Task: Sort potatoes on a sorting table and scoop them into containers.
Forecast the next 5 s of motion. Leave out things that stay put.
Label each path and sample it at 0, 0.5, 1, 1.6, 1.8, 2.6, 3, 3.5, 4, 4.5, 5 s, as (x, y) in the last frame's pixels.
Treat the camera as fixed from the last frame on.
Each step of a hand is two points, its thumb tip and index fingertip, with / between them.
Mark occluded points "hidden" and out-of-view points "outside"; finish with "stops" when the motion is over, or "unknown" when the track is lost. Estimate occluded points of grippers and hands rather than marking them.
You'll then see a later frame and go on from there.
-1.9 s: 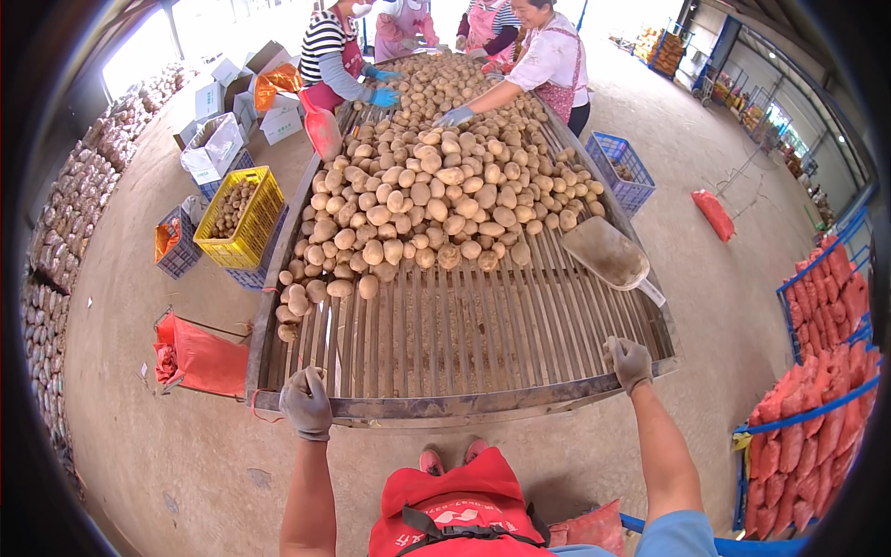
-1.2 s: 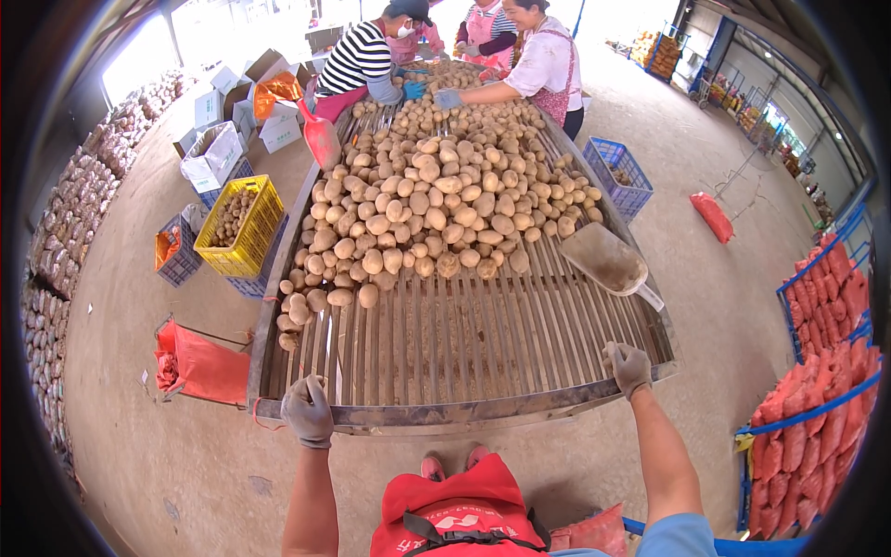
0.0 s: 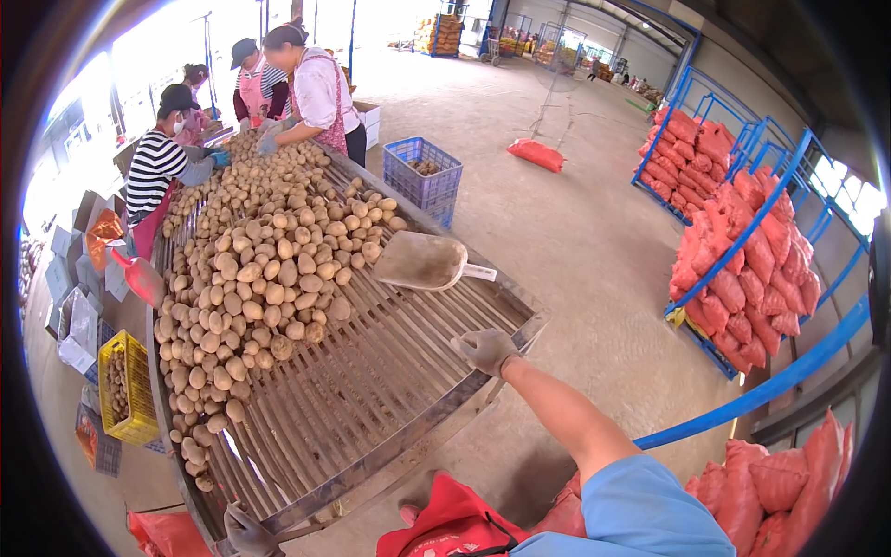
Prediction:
dirty white plastic scoop: (423, 262) (423, 262) (423, 262) (423, 262) (423, 262) (423, 262) (423, 262) (423, 262) (427, 263) (421, 283) (401, 335)
left hand: (228, 505)/(237, 504) (231, 505)/(240, 506) (229, 504)/(236, 505) (229, 504)/(238, 505) (230, 503)/(238, 506) (227, 499)/(235, 501) (232, 508)/(239, 508) (235, 507)/(246, 511) stops
right hand: (454, 341)/(463, 348) (452, 343)/(459, 349) (451, 343)/(457, 348) (453, 344)/(457, 349) (451, 344)/(456, 349) (452, 341)/(458, 347) (453, 349)/(459, 350) (484, 297)/(483, 279) (480, 279)/(481, 269) (478, 280)/(483, 283) (440, 315)/(458, 331)

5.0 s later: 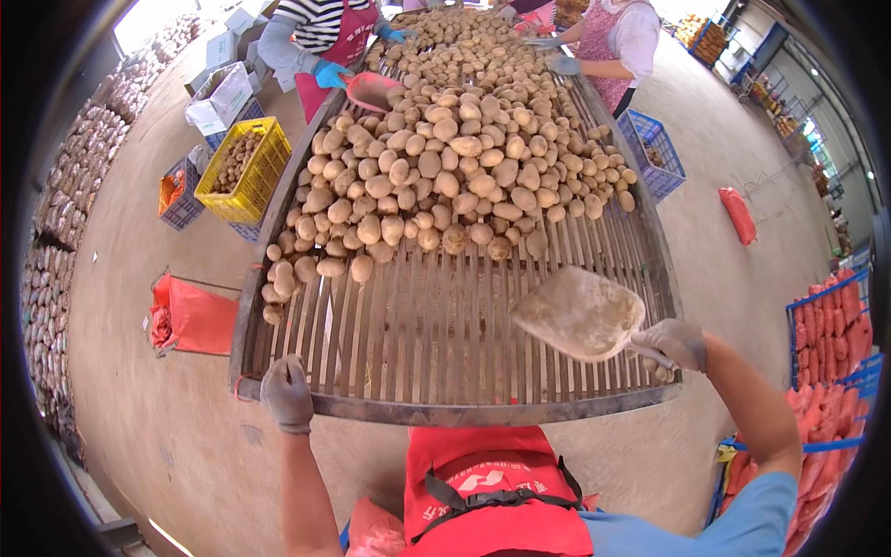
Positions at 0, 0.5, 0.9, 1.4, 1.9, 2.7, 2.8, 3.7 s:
dirty white plastic scoop: (582, 316) (528, 242) (518, 217) (492, 154) (579, 288) (426, 220) (427, 200) (506, 175)
heap of brown potatoes: (448, 171) (425, 169) (420, 161) (412, 162) (411, 174) (368, 166) (375, 158) (397, 134)
left hand: (289, 359)/(297, 366) (297, 368)/(303, 370) (300, 375)/(304, 376) (301, 372)/(304, 373) (302, 362)/(306, 368) (313, 371)/(313, 372) (314, 375)/(314, 377) (306, 363)/(309, 366)
right hand: (632, 332)/(630, 354) (547, 256)/(543, 271) (527, 219)/(522, 229) (506, 145)/(509, 153) (629, 302)/(631, 322) (426, 218)/(424, 226) (425, 192)/(422, 200) (538, 189)/(542, 204)

